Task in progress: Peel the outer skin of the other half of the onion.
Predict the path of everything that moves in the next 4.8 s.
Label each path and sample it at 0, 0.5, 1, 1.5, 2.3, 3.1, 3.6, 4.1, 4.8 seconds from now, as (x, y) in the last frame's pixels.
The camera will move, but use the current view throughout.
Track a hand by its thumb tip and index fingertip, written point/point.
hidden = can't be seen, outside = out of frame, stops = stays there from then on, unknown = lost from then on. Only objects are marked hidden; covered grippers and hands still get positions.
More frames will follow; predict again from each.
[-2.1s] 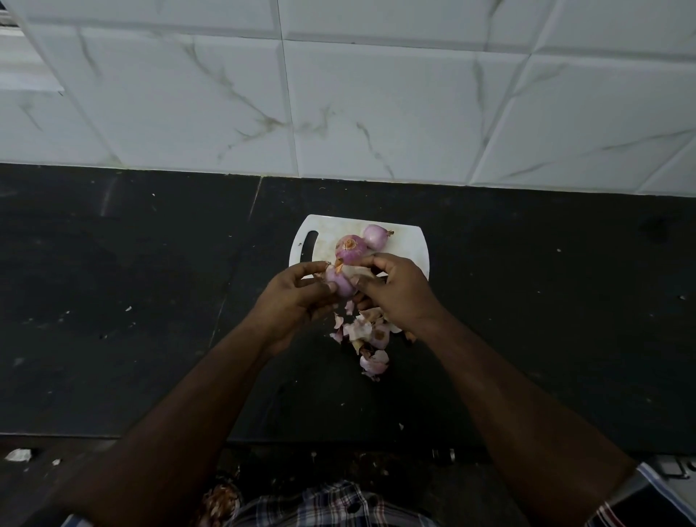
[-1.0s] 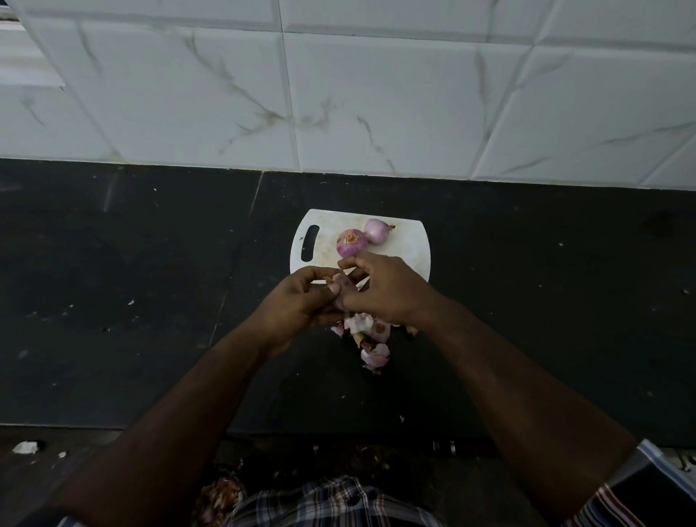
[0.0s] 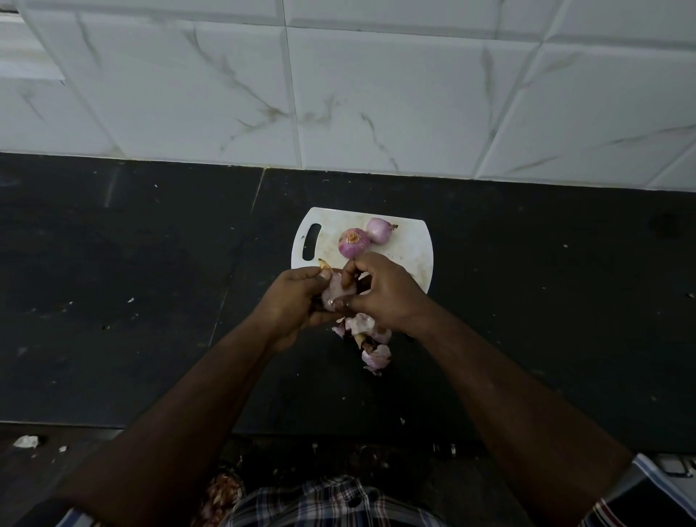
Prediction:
left hand: (328, 275)/(347, 283) (333, 296)/(353, 277) (341, 297)/(352, 273) (344, 283)/(345, 275) (340, 274)/(339, 272) (324, 276)/(333, 270) (327, 271)/(343, 271) (326, 261)/(346, 271) (328, 274)/(335, 276)
right hand: (333, 303)/(343, 280) (335, 273)/(338, 269) (343, 277)/(347, 272) (350, 271)/(349, 270) (339, 272)/(344, 265) (358, 268)/(349, 266) (333, 291)/(335, 272) (327, 287)/(341, 271) (328, 290)/(345, 283)

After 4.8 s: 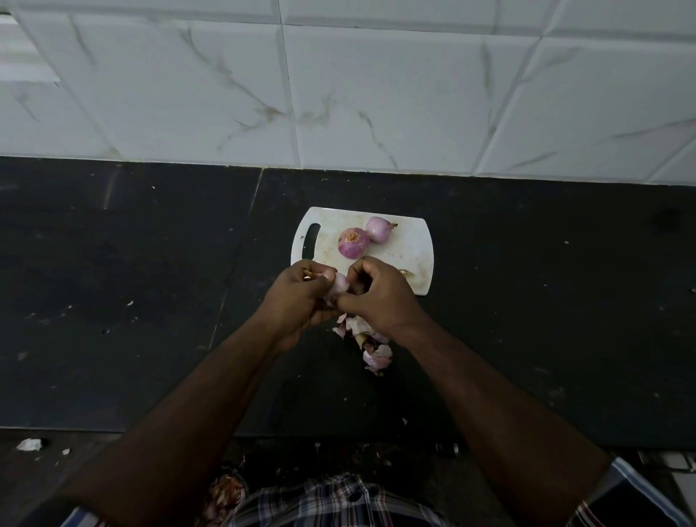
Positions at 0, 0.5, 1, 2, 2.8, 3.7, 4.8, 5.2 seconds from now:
left hand: (328, 275)/(335, 277) (329, 270)/(337, 270) (331, 270)/(343, 277) (341, 257)/(339, 288) (329, 258)/(336, 272) (335, 265)/(346, 278) (324, 256)/(339, 268) (318, 255)/(337, 268)
right hand: (328, 292)/(345, 284) (329, 297)/(340, 270) (331, 309)/(348, 293) (332, 302)/(347, 296) (338, 287)/(339, 266) (345, 286)/(343, 277) (345, 281)/(349, 273) (355, 286)/(350, 277)

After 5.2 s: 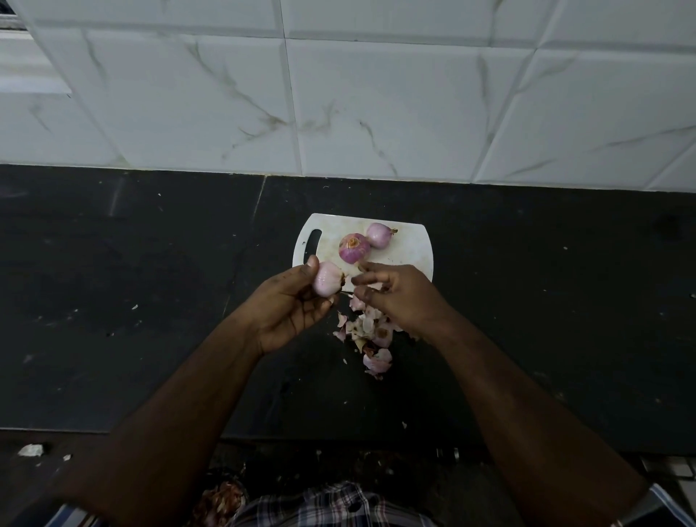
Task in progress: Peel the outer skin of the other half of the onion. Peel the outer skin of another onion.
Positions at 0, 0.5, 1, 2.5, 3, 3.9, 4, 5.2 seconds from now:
pale pink onion: (327, 279) (343, 287) (341, 288) (334, 267) (373, 283) (404, 247) stops
large purple onion: (353, 248) (353, 248) (353, 248) (353, 248) (353, 248) (358, 244) (350, 245) (322, 276)
left hand: (319, 259)/(337, 272) (316, 278)/(328, 280) (326, 292)/(330, 288) (308, 273)/(314, 266) (352, 279)/(360, 273) (368, 255)/(352, 231) (361, 252)/(344, 233) (315, 298)/(323, 259)
right hand: (355, 290)/(350, 281) (364, 285)/(360, 292) (388, 258)/(379, 255) (373, 236)/(380, 242) (393, 249)/(388, 247) (419, 242)/(424, 241) (401, 269)/(402, 265) (329, 279)/(338, 260)

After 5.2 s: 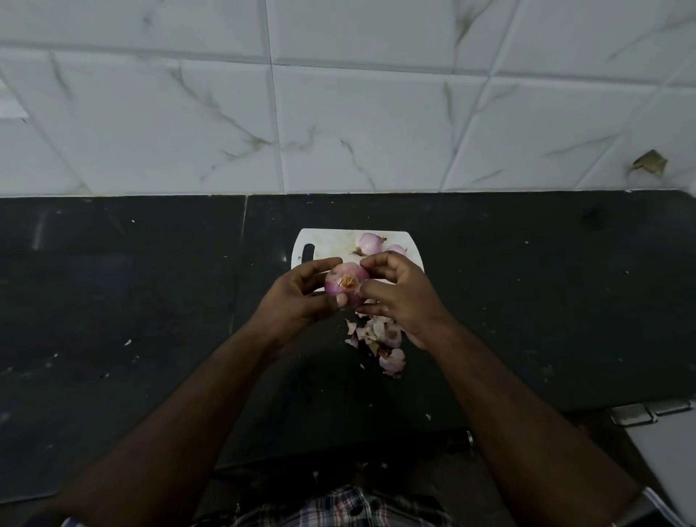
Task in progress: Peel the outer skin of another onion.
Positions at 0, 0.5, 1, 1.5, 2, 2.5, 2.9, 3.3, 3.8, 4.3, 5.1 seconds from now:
large purple onion: (347, 284) (368, 276) (392, 270) (396, 263) (389, 262) (388, 267) (387, 270) (389, 271) (388, 272) (385, 270) (378, 273)
left hand: (344, 305)/(343, 268) (361, 296)/(367, 257) (387, 291)/(391, 250) (393, 284)/(391, 244) (386, 284)/(384, 251) (383, 282)/(382, 253) (387, 291)/(388, 259) (387, 290)/(388, 252) (392, 291)/(392, 254) (389, 280)/(388, 252) (368, 271)/(377, 253)
right hand: (355, 286)/(359, 267) (371, 296)/(386, 266) (393, 294)/(408, 265) (403, 273)/(398, 245) (394, 272)/(393, 250) (408, 256)/(394, 248) (393, 282)/(388, 254) (393, 284)/(392, 257) (388, 284)/(394, 260) (400, 262)/(394, 252) (411, 282)/(402, 271)

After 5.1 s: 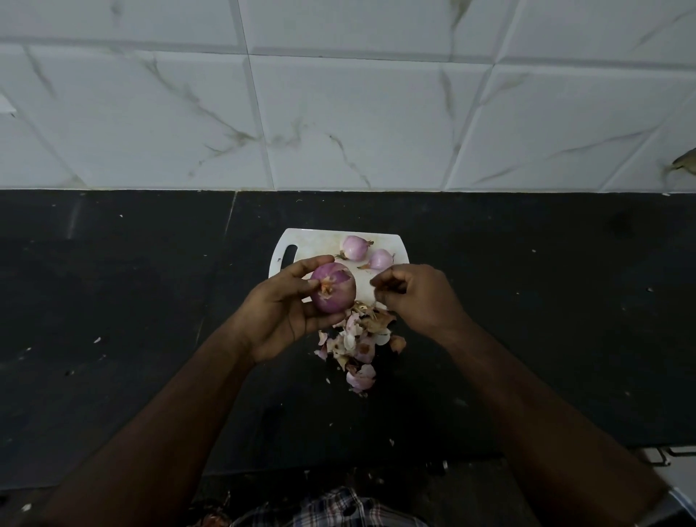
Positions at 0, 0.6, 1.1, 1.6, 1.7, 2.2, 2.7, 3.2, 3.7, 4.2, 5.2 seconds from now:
large purple onion: (333, 288) (326, 294) (332, 298) (329, 299) (330, 299) (331, 298) (332, 304) (333, 307) (316, 289) (319, 288) (318, 274)
left hand: (320, 286)/(338, 264) (330, 297)/(339, 267) (335, 302)/(340, 281) (330, 301)/(340, 278) (334, 301)/(339, 275) (339, 300)/(339, 279) (339, 307)/(342, 285) (339, 306)/(338, 284) (307, 280)/(320, 264) (312, 272)/(329, 277) (315, 247)/(331, 262)
right hand: (380, 297)/(370, 283) (346, 281)/(342, 259) (342, 297)/(333, 279) (350, 285)/(342, 278) (345, 297)/(338, 277) (338, 311)/(336, 284) (343, 301)/(337, 288) (356, 298)/(350, 277) (362, 308)/(365, 299) (333, 301)/(339, 273) (333, 285)/(349, 265)

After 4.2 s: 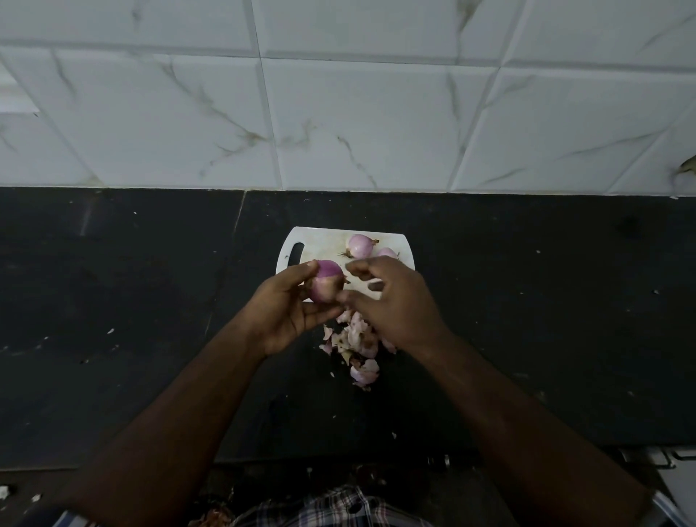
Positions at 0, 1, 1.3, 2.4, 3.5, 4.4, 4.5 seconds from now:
left hand: (319, 265)/(335, 272) (322, 241)/(338, 256) (328, 251)/(338, 264) (317, 257)/(327, 268) (301, 259)/(334, 283) (311, 252)/(339, 279) (313, 252)/(340, 278)
right hand: (339, 294)/(345, 267) (338, 278)/(354, 258) (339, 285)/(335, 261) (380, 295)/(365, 294) (363, 279)/(363, 272) (342, 268)/(334, 257) (341, 276)/(333, 260)

